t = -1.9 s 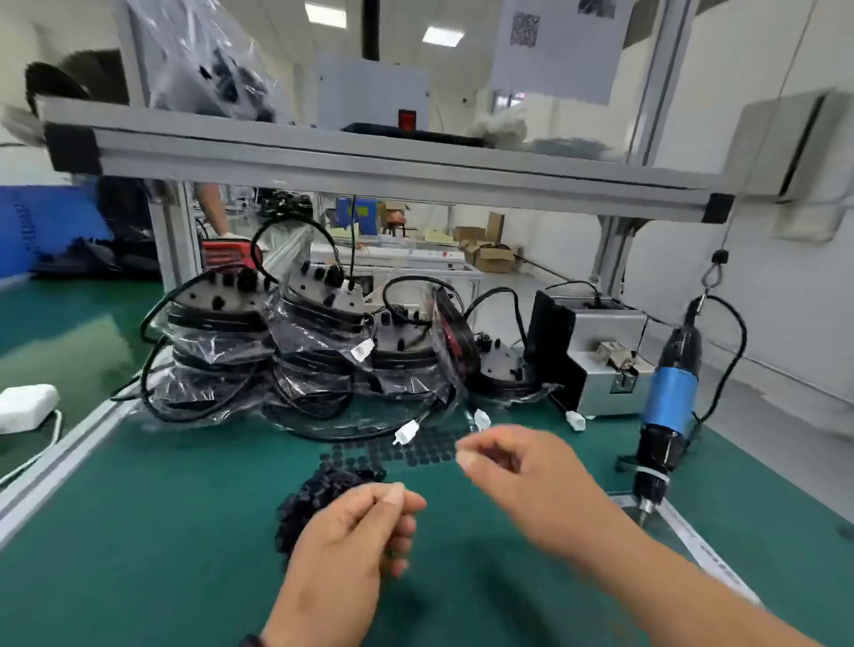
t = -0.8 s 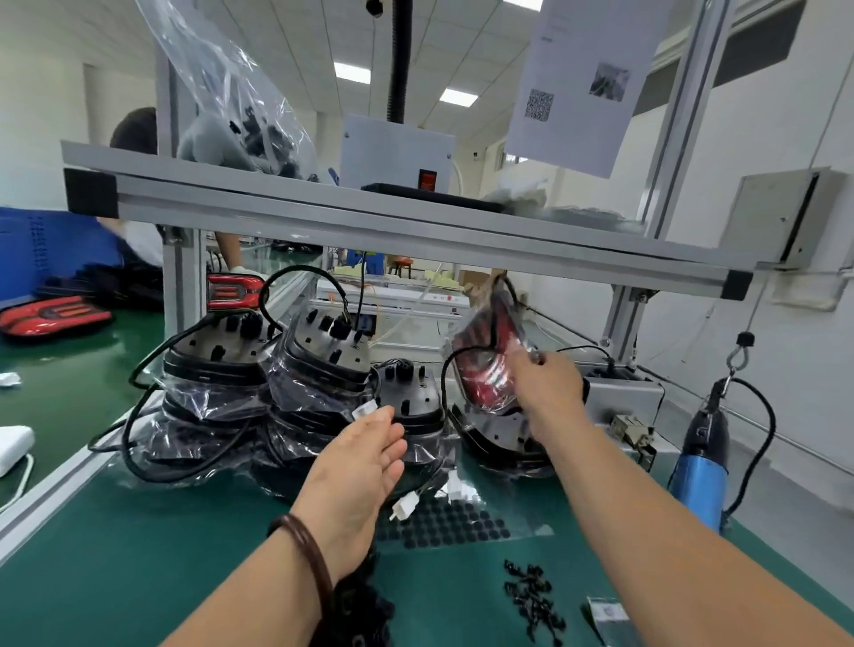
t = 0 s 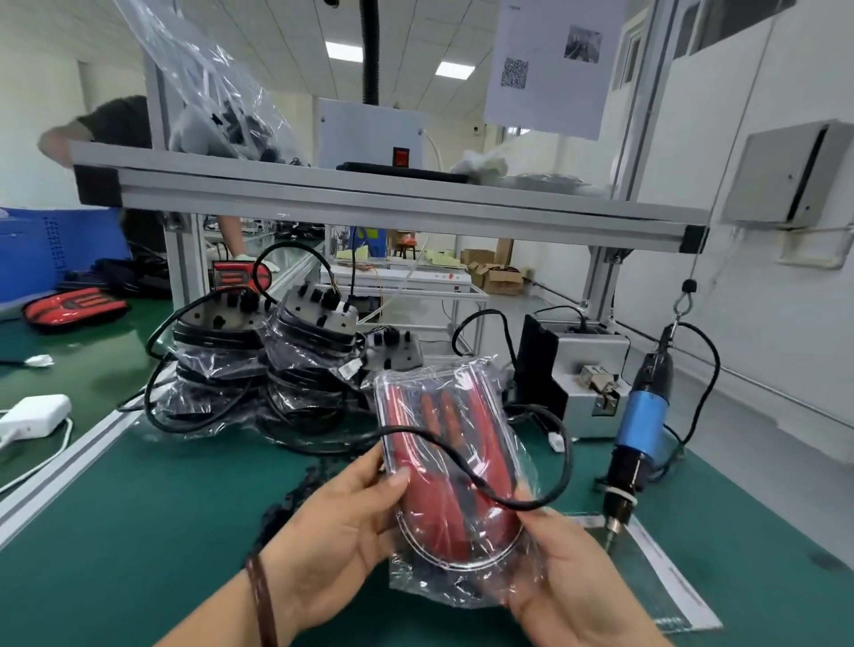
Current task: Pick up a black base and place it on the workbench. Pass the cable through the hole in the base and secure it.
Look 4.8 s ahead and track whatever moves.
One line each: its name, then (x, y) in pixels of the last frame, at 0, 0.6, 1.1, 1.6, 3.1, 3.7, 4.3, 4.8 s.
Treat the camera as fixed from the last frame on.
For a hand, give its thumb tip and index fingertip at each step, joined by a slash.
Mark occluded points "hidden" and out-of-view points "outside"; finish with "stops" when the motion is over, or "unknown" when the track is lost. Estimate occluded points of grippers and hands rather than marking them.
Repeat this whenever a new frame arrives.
red and black lamp base in plastic bag: (450, 474) (447, 496) (450, 440) (411, 435) (436, 531) stops
black cable with white connector: (454, 456) (429, 468) (357, 474) (317, 469) (395, 239) (403, 247) (429, 279) (457, 277)
left hand: (408, 481)/(427, 449) (403, 506)/(419, 472) (290, 369)/(328, 367) (382, 381)/(407, 391) (411, 258)/(418, 279) (390, 238)/(395, 247) (415, 264)/(414, 268) (451, 258)/(446, 260)
right hand: (502, 495)/(464, 490) (488, 557)/(488, 509) (471, 492)/(479, 453) (370, 562)/(382, 480) (419, 384)/(404, 372) (518, 227)/(517, 248) (571, 275)/(569, 292) (603, 297)/(601, 311)

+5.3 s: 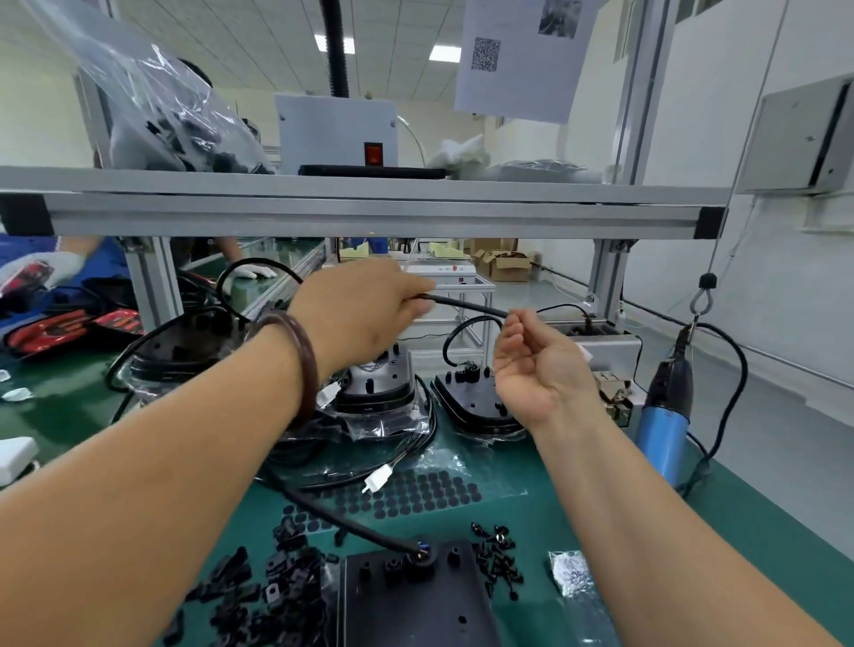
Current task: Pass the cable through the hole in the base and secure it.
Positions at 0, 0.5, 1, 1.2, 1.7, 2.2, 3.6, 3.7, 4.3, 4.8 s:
black cable with white connector: (447, 302) (446, 315) (352, 414) (402, 492) (240, 536) (219, 536) (208, 561) (208, 561) (208, 561) (206, 578)
pile of small black clips: (274, 594) (274, 594) (274, 594) (274, 594) (274, 594) (267, 618) (277, 639) stops
small black cable clip: hidden hidden hidden hidden hidden hidden (381, 504) (388, 505) (392, 496) (401, 533)
left hand: (436, 289)/(443, 269) (437, 305)/(426, 299) (417, 551)/(441, 488) (402, 543)/(422, 520) outside/(208, 577) outside/(234, 525) (370, 494)/(394, 485) (377, 495)/(407, 485) (380, 493)/(397, 490) (390, 571)/(395, 565)
right hand: (514, 308)/(510, 312) (544, 311)/(525, 315) (493, 396)/(474, 406) (447, 449)/(442, 465) (444, 462)/(428, 504) (437, 471)/(430, 510) (394, 506)/(398, 499) (395, 511)/(396, 494) (398, 489)/(396, 496) (394, 515)/(398, 533)

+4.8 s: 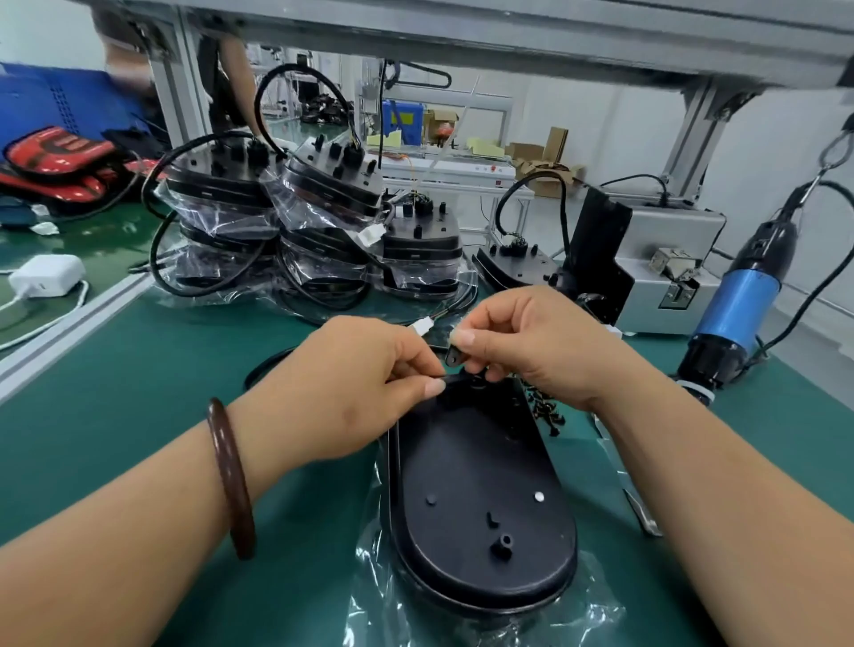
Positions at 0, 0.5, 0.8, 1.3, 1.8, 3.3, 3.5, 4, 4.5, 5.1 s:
small black cable clip: (455, 355) (453, 361) (451, 360) (451, 358) (452, 356) (445, 354) (446, 357) hidden hidden (445, 369)
left hand: (443, 384)/(447, 380) (438, 376)/(444, 370) (437, 373)/(445, 369) (438, 374)/(446, 370) (456, 369)/(451, 356) (443, 355)/(450, 375) (452, 364)/(447, 378) (450, 357)/(446, 372) (439, 373)/(431, 327) (439, 356)/(452, 351)
right hand: (449, 338)/(452, 354) (441, 339)/(450, 358) (439, 342)/(448, 358) (443, 360)/(450, 372) (440, 344)/(453, 366) (437, 332)/(438, 355) (436, 335)/(438, 362) (436, 346)/(434, 349) (433, 362)/(446, 368) (448, 364)/(445, 368)

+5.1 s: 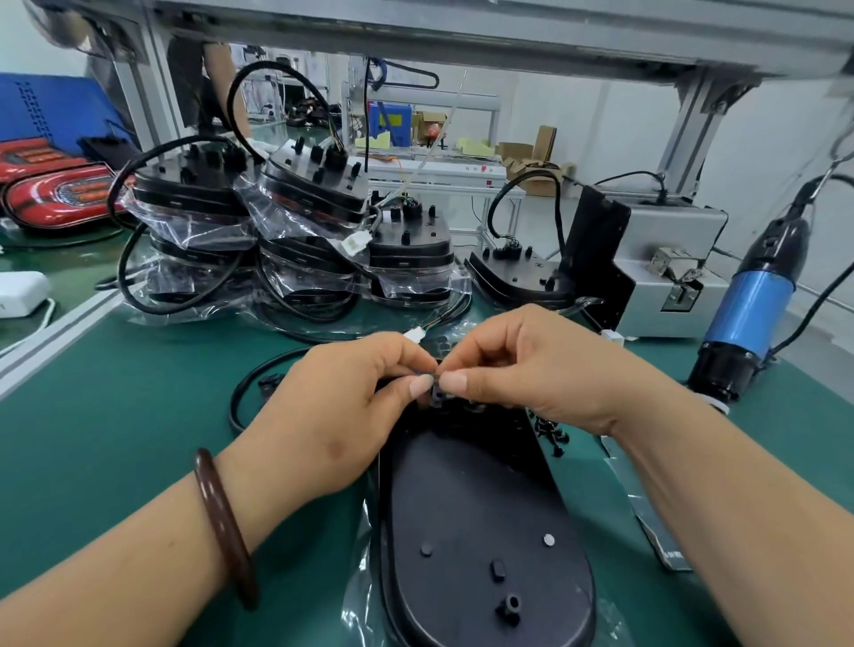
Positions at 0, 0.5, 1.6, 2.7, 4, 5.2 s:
black cable with white connector: (240, 390) (235, 390) (242, 371) (227, 358) (240, 383) (440, 386)
left hand: (431, 377)/(444, 372) (432, 396)/(443, 376) (437, 407)/(463, 387) (431, 385)/(431, 394) (439, 406)/(450, 360) (450, 367)/(452, 362)
right hand: (441, 386)/(438, 391) (445, 384)/(440, 390) (534, 368)/(533, 379) (456, 386)/(457, 386) (444, 388)/(447, 396) (453, 399)/(467, 409)

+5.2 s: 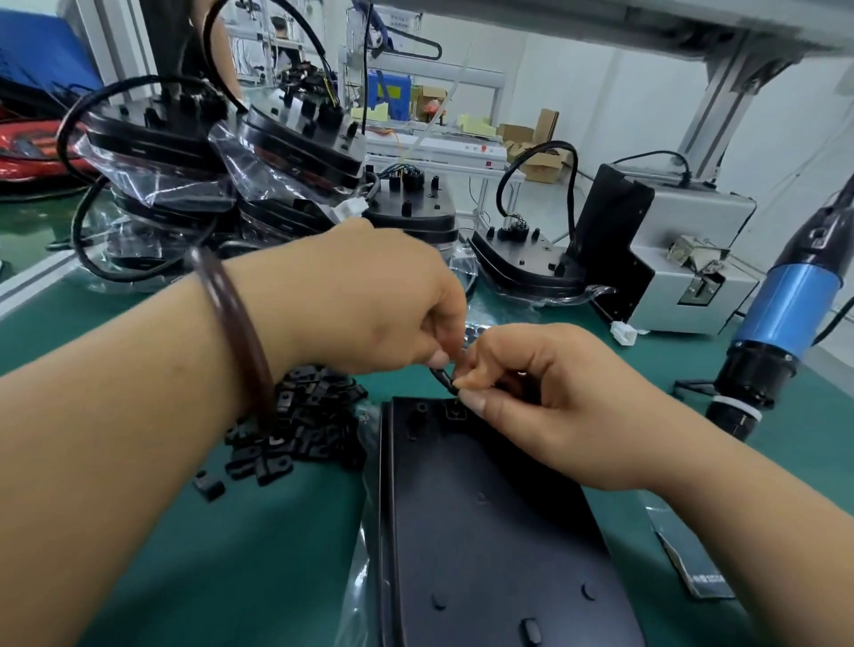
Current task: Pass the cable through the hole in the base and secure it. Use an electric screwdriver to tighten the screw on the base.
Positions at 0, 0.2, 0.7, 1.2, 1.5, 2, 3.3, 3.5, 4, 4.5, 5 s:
black cable with white connector: (443, 379) (443, 380) (435, 395) (173, 379) (177, 370) (179, 369) (179, 368) (176, 370) (210, 367) hidden hidden
left hand: (455, 357)/(458, 351) (452, 363)/(459, 353) (437, 386)/(441, 384) (469, 425)/(485, 396) (474, 421)/(518, 389) (472, 422)/(504, 394) (467, 422)/(471, 395) (468, 421)/(473, 396) (479, 438)/(492, 380) unknown
right hand: (459, 395)/(476, 408) (460, 397)/(468, 408) (476, 411)/(469, 423) (462, 418)/(485, 429) (459, 416)/(477, 429) (461, 416)/(475, 426) (780, 263)/(779, 305) (735, 293)/(746, 317) (716, 298)/(724, 308) unknown

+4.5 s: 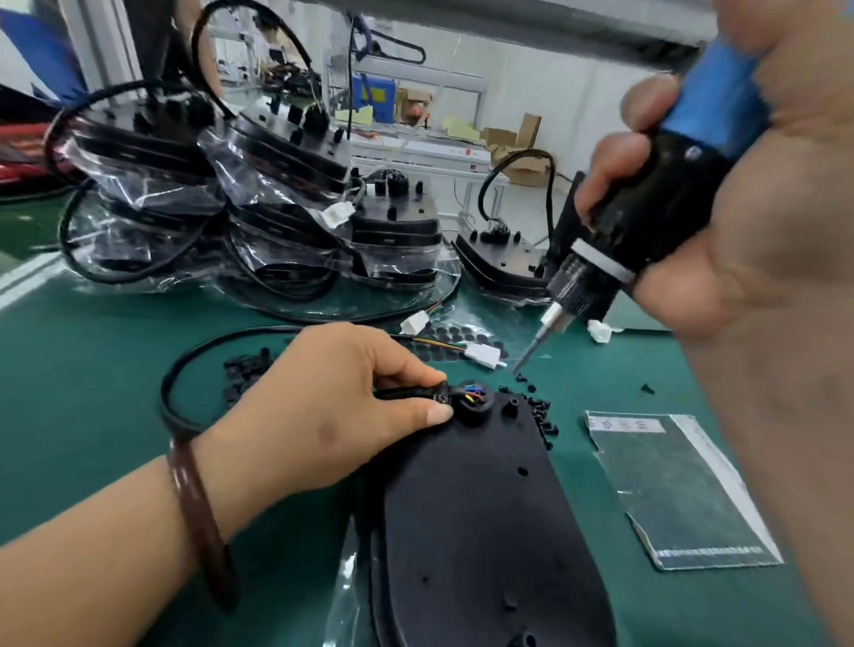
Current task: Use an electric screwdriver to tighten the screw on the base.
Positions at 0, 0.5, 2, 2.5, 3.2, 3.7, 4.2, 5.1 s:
black cable with white connector: hidden hidden hidden hidden (171, 368) (185, 354) (196, 343) (210, 340)
blue electric screwdriver: hidden hidden hidden hidden (501, 155) (509, 137) (505, 136) (485, 138)

